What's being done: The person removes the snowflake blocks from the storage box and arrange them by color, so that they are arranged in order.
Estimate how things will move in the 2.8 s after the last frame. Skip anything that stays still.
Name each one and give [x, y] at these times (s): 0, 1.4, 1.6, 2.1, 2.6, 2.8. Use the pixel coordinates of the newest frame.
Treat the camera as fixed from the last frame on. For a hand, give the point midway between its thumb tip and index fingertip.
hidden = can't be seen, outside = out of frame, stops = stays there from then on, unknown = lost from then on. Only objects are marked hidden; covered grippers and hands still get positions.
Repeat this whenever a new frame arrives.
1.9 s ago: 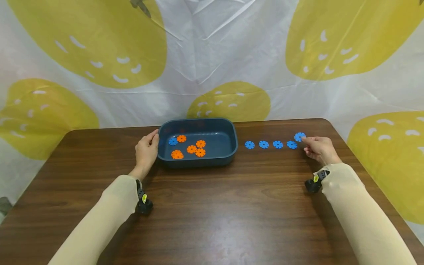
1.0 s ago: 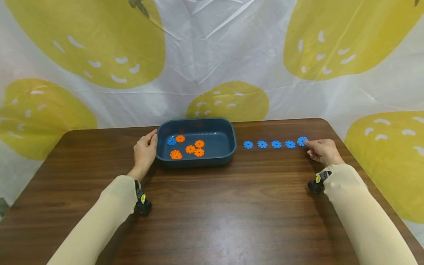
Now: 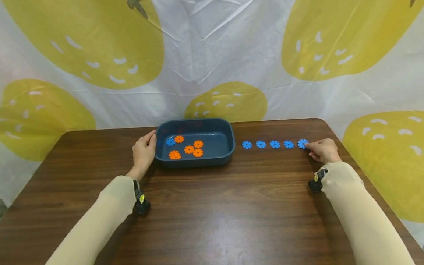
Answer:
right hand: [303, 146] [302, 147] [301, 147] [302, 143] [272, 123] [249, 119]

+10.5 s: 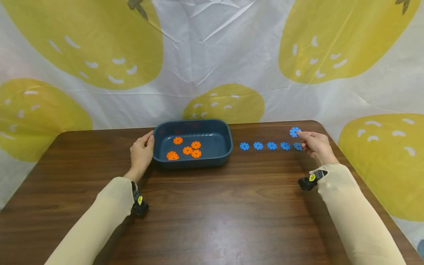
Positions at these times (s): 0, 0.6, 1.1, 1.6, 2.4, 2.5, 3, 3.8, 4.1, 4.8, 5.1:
blue snowflake block: hidden [307, 139] [311, 142] [311, 144] stops

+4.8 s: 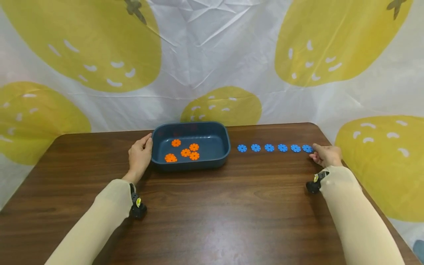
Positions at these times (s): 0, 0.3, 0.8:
right hand: [308, 146] [300, 141] [257, 126]

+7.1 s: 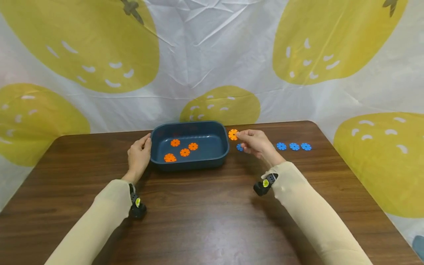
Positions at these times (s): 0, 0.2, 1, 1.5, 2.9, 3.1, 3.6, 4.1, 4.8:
orange snowflake block: [233, 135] [238, 139] [243, 157] [244, 159] stops
right hand: [238, 135] [242, 139] [247, 155] [249, 158] [249, 160] [249, 160] [249, 160] [249, 157] [216, 137]

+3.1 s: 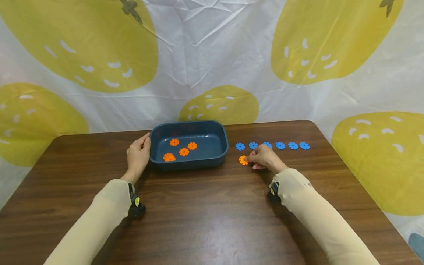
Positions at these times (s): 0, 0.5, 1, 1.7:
right hand: [248, 159] [248, 160] [248, 156] [215, 136]

